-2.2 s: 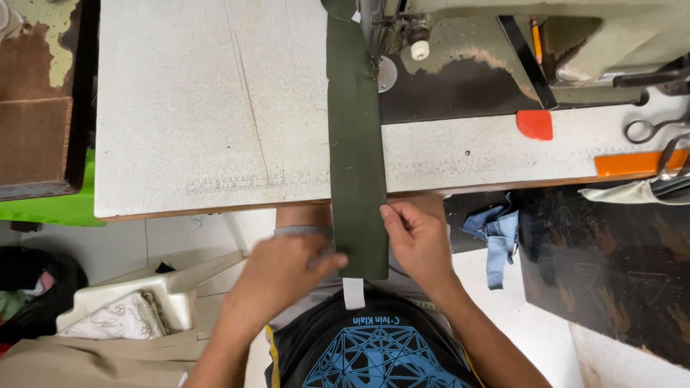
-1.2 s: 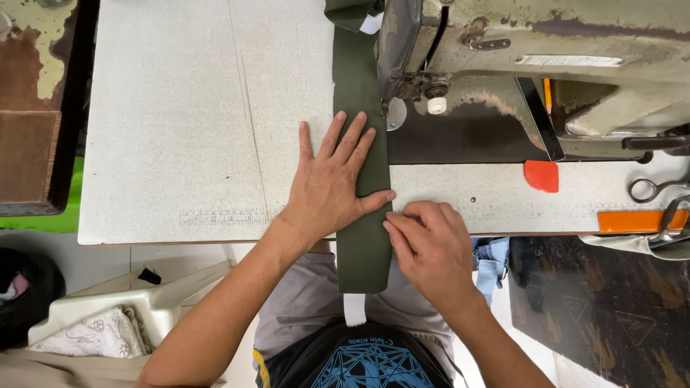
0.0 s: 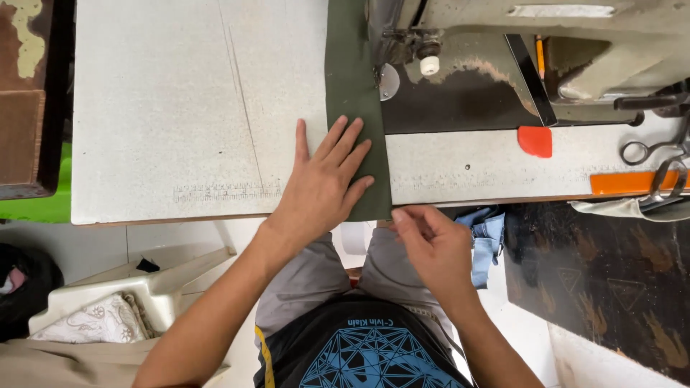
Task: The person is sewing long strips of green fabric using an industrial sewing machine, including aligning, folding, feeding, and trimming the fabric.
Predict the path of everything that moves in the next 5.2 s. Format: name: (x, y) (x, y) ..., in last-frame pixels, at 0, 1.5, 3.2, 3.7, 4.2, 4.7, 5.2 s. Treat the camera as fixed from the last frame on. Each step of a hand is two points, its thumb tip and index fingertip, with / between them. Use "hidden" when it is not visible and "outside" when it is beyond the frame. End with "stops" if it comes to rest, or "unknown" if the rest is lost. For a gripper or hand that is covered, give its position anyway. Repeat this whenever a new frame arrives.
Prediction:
green fabric strip with white tab: (354, 97) (352, 69) (354, 39) (358, 33) (366, 4) (290, 31) (231, 111)
left hand: (374, 178)/(369, 142) (387, 176)/(380, 139) (376, 112)/(371, 78) (376, 85)/(371, 51) (384, 56)/(379, 47) (311, 53)/(293, 61) (285, 142)/(251, 97)
right hand: (396, 215)/(395, 213) (400, 197)/(391, 179) (387, 135)/(385, 117) unknown

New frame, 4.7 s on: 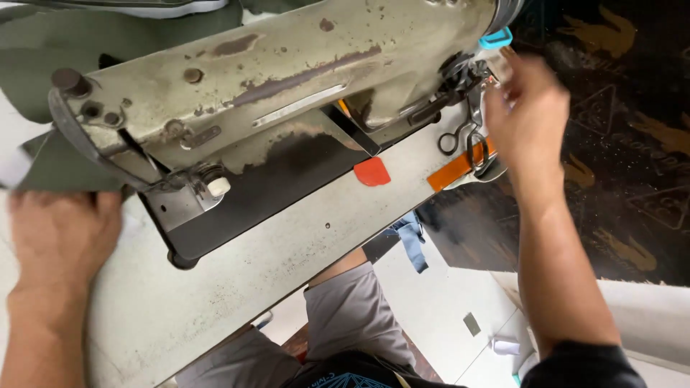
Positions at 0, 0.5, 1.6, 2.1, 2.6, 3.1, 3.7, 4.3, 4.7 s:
metal tailor's scissors: (471, 122) hidden (227, 326) (222, 333) (270, 283) (306, 196) (219, 340) outside outside
green fabric strip with white tab: (67, 172) (5, 315) outside outside outside outside outside outside outside
green fabric strip with white tab: hidden (43, 122) outside outside outside (40, 216) (72, 250) (117, 267) (141, 258)
left hand: (107, 182)/(92, 197) (112, 299)/(41, 274) outside outside outside outside outside outside outside

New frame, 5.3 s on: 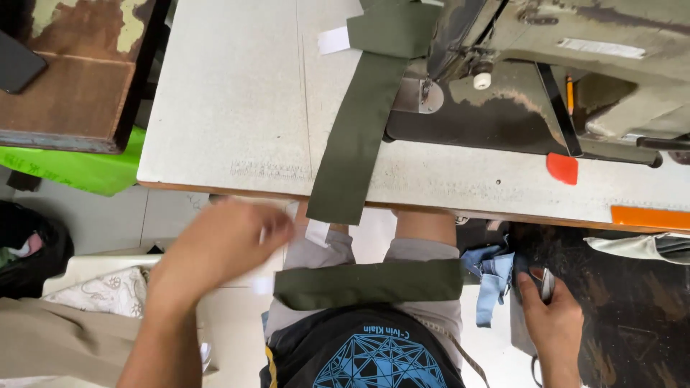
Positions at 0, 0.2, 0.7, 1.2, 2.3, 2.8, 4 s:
metal tailor's scissors: (544, 302) (486, 244) (460, 233) (430, 221) (537, 311) (438, 240) (377, 227)
green fabric strip with white tab: (361, 121) (364, 117) (310, 229) (304, 265) (409, 276) (372, 273) (372, 273)
green fabric strip with white tab: (397, 29) (397, 29) (399, 72) (385, 92) (379, 96) (376, 107) (289, 289)
green fabric strip with white tab: hidden hidden hidden hidden hidden outside (276, 108)
left hand: (311, 232)/(299, 238) (371, 131)/(341, 106) (275, 212)/(306, 219) (316, 240)/(317, 240) (283, 261)/(278, 260) (326, 168)/(312, 171) (308, 257)/(311, 253)
right hand: (521, 275)/(529, 272) (465, 240)/(458, 234) (301, 311)/(324, 313) (372, 207)/(388, 203) (518, 277)/(529, 292) (417, 235)/(406, 228) (333, 225)/(338, 216)

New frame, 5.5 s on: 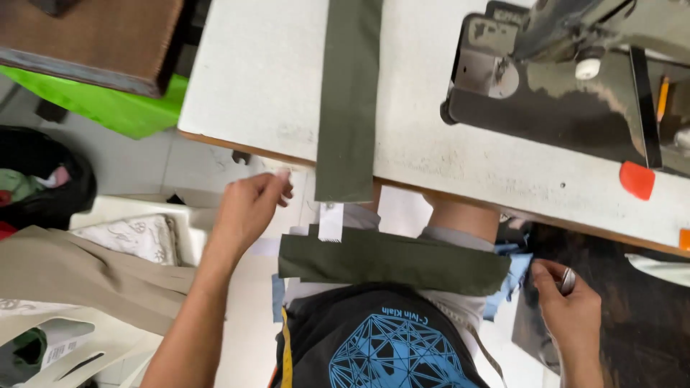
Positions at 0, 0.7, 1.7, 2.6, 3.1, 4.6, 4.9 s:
metal tailor's scissors: (566, 285) (378, 326) (366, 184) (592, 306) hidden (432, 177) (431, 176)
green fabric strip with white tab: (350, 81) (330, 218) (310, 262) (449, 259) (390, 273) stops
green fabric strip with white tab: hidden outside (220, 82) (203, 128) (207, 138) (343, 269) (346, 269)
green fabric strip with white tab: hidden hidden hidden hidden hidden (288, 57) (302, 81)
left hand: (293, 181)/(295, 198) (345, 147)/(359, 157) (333, 246)/(332, 252) (340, 264)/(346, 255) (253, 80)/(220, 47) (353, 227)/(346, 224) (355, 226)/(349, 225)
right hand: (535, 268)/(536, 269) (365, 330)/(369, 321) (309, 219)/(320, 212) (574, 267)/(595, 294) unknown

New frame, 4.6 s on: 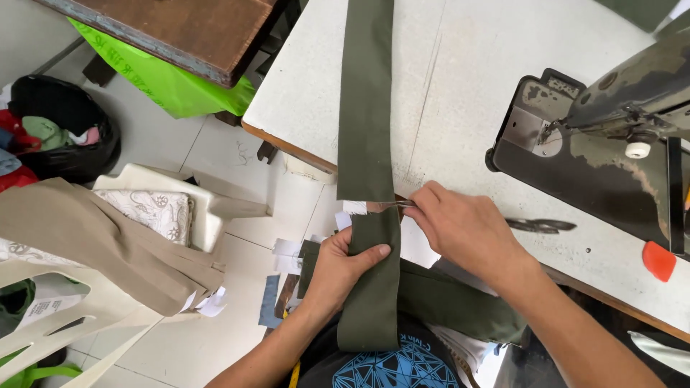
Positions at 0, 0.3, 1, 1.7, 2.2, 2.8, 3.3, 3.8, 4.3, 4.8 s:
metal tailor's scissors: (480, 218) (479, 217) (610, 362) (525, 358) (459, 355) (517, 258) (555, 322) (587, 378) (521, 289) hidden
green fabric strip with white tab: (372, 286) (376, 287) (490, 297) (442, 305) (442, 305) (442, 305) (442, 305) (442, 305) hidden hidden
green fabric strip with white tab: (367, 81) (373, 105) (373, 105) (427, 128) (467, 248) (418, 250) (480, 260) (486, 306) (575, 341) (575, 341)
green fabric strip with white tab: hidden hidden hidden hidden (549, 42) (482, 131) (482, 131) (482, 131) (534, 106) (415, 200)
left hand: (391, 247)/(384, 244) (394, 248)/(388, 245) (364, 287)/(364, 286) (415, 238)/(386, 253) (492, 156)/(494, 166) (406, 243)/(407, 236) (424, 267)/(428, 259) (350, 266)/(345, 263) (460, 185)/(463, 168) (368, 221)/(369, 224)
right hand: (410, 211)/(421, 209) (410, 211)/(421, 212) (595, 318)/(604, 344) (469, 262)/(460, 270) (401, 374)/(423, 365) (454, 222)/(463, 221) (473, 233)/(458, 238) (575, 337)/(583, 343) (503, 248)/(485, 241) (377, 287)/(372, 293)

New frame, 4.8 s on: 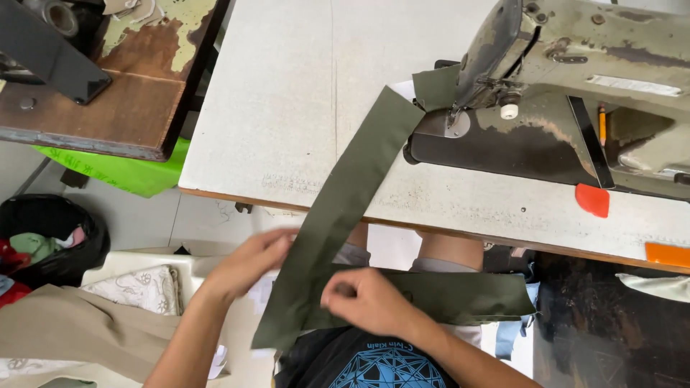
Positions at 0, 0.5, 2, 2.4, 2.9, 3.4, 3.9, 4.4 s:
metal tailor's scissors: hidden hidden hidden (551, 345) (455, 275) (462, 270) (471, 263) (518, 385)
green fabric strip with white tab: (336, 210) (353, 244) (362, 272) (416, 284) (419, 297) (419, 297) (419, 297) hidden
green fabric strip with white tab: (442, 86) (430, 98) (390, 150) (390, 150) (424, 106) (318, 246) (393, 254) (389, 323)
left hand: (293, 243)/(309, 244) (348, 274)/(355, 268) (371, 289)/(379, 272) (306, 294)/(303, 288) (373, 194)/(367, 196) (304, 232)/(317, 233) (364, 293)/(368, 281) (328, 310)/(327, 308)
right hand: (326, 301)/(324, 308) (372, 268)/(371, 271) (418, 234)/(422, 241) (545, 302)/(554, 304) (434, 258)/(421, 253) (344, 293)/(347, 304) (442, 232)/(451, 266) (498, 333)/(502, 359)

